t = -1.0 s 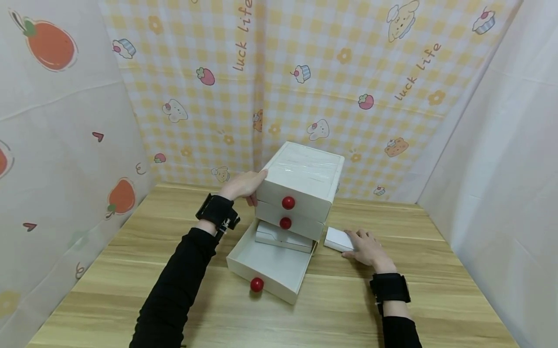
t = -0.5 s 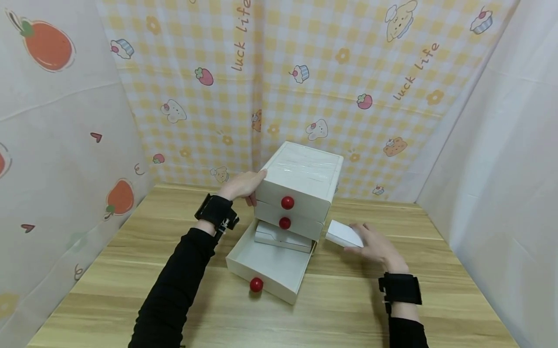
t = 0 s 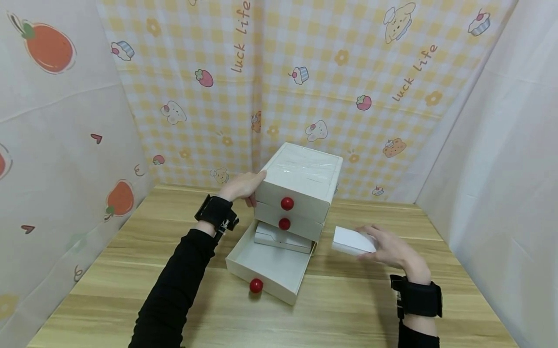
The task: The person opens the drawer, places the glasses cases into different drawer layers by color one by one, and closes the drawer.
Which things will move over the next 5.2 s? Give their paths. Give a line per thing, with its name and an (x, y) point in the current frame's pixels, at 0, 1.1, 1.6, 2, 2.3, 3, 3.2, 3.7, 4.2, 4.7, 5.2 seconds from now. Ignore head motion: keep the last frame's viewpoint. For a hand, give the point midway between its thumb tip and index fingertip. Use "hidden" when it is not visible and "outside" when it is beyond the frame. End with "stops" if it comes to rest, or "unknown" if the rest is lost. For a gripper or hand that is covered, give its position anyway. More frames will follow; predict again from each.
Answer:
white glasses case: (359, 244) (304, 253) (275, 254) (267, 259) (266, 258) (266, 258) (266, 257) (272, 252) stops
cream drawer with red knob: (269, 265) (269, 265) (269, 265) (269, 265) (269, 265) (269, 265) (269, 265) (269, 265) (269, 263) (272, 257) (278, 247)
right hand: (354, 246) (301, 257) (273, 257) (265, 259) (262, 259) (260, 261) (257, 260) (242, 288) (247, 291) (252, 278) (266, 263)

